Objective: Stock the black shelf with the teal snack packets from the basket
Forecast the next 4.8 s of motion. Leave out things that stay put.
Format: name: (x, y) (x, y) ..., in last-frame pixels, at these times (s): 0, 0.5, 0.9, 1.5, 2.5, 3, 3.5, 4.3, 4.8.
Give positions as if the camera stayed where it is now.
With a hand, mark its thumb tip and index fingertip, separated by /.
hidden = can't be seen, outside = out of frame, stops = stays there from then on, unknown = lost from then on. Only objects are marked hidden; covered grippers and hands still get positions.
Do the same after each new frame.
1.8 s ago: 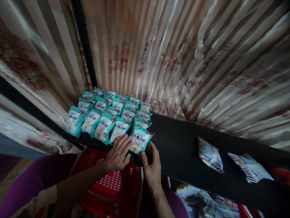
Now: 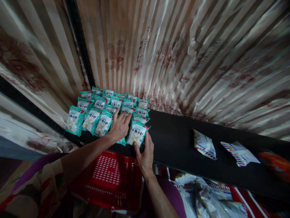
left hand: (128, 123)/(132, 114) (128, 123)/(131, 115) (128, 141)/(136, 133) (131, 147)/(138, 140) (131, 147)/(138, 140) (130, 147)/(138, 140) (129, 147)/(138, 139) (103, 160)/(106, 147) (104, 160)/(109, 147)
right hand: (137, 143)/(147, 133) (134, 143)/(144, 131) (136, 143)/(146, 132) (142, 140)/(145, 130) (151, 123)/(146, 118) (153, 118)/(151, 115) unknown

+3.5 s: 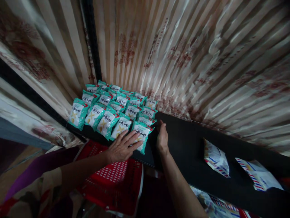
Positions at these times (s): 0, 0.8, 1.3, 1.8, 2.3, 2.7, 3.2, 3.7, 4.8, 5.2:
left hand: (131, 149)/(142, 143) (102, 159)/(107, 146) (103, 159)/(110, 147) (109, 164)/(116, 154) (122, 168)/(129, 160) (129, 170)/(136, 161) (132, 169)/(140, 159) (131, 166)/(139, 159) (135, 167)/(145, 160) (138, 166)/(146, 157)

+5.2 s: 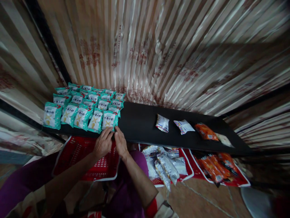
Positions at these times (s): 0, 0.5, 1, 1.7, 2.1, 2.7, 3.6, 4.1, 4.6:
left hand: (110, 138)/(116, 132) (110, 137)/(115, 127) (110, 137)/(115, 127) (96, 142)/(98, 131) (96, 139)/(96, 129) (81, 141)/(84, 129) (75, 133)/(75, 121) (75, 136)/(79, 126) (79, 136)/(83, 126)
right hand: (117, 133)/(115, 127) (117, 127)/(117, 122) (117, 125)/(118, 120) (107, 138)/(107, 130) (94, 135)/(95, 128) (87, 128)/(88, 120) (79, 118)/(85, 115) (88, 134)/(93, 127) (94, 135)/(97, 127)

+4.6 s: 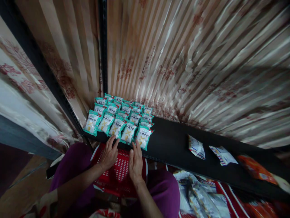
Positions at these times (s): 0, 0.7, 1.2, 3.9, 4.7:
left hand: (115, 149)/(120, 139) (124, 152)/(131, 144) (133, 156)/(141, 148) unknown
right hand: (132, 151)/(133, 143) (143, 147)/(148, 141) (153, 143)/(152, 137) (221, 200)/(212, 190) outside/(211, 206)

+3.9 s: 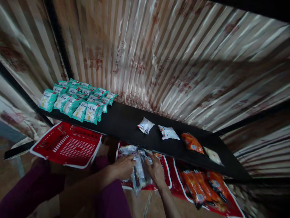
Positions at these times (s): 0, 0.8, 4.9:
right hand: (146, 158)/(146, 154) (143, 181)/(144, 167) unknown

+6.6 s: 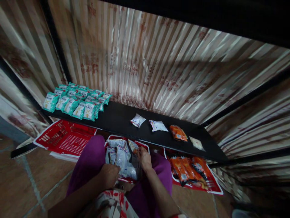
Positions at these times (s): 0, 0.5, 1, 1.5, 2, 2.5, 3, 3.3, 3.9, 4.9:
white snack packet with striped edges: (135, 148) (134, 148) (131, 146) (124, 137) (121, 132) (119, 128) (120, 128) (120, 128) (120, 129) (119, 133)
left hand: (118, 175)/(118, 176) (126, 173)/(125, 178) (129, 146)/(128, 150) (126, 137)/(123, 137) (121, 133)/(119, 133) (119, 128)/(118, 127) (119, 124)/(120, 126) (116, 123)/(119, 128) (115, 127)/(117, 130) (113, 129)/(116, 131)
right hand: (139, 151)/(138, 151) (143, 153)/(141, 154) (139, 157)/(135, 156) (126, 152)/(123, 153) (122, 146)/(119, 149) (127, 134)/(127, 132) (124, 129)/(123, 129) (123, 130)/(122, 129) (122, 130)/(122, 131) (124, 132)/(123, 133)

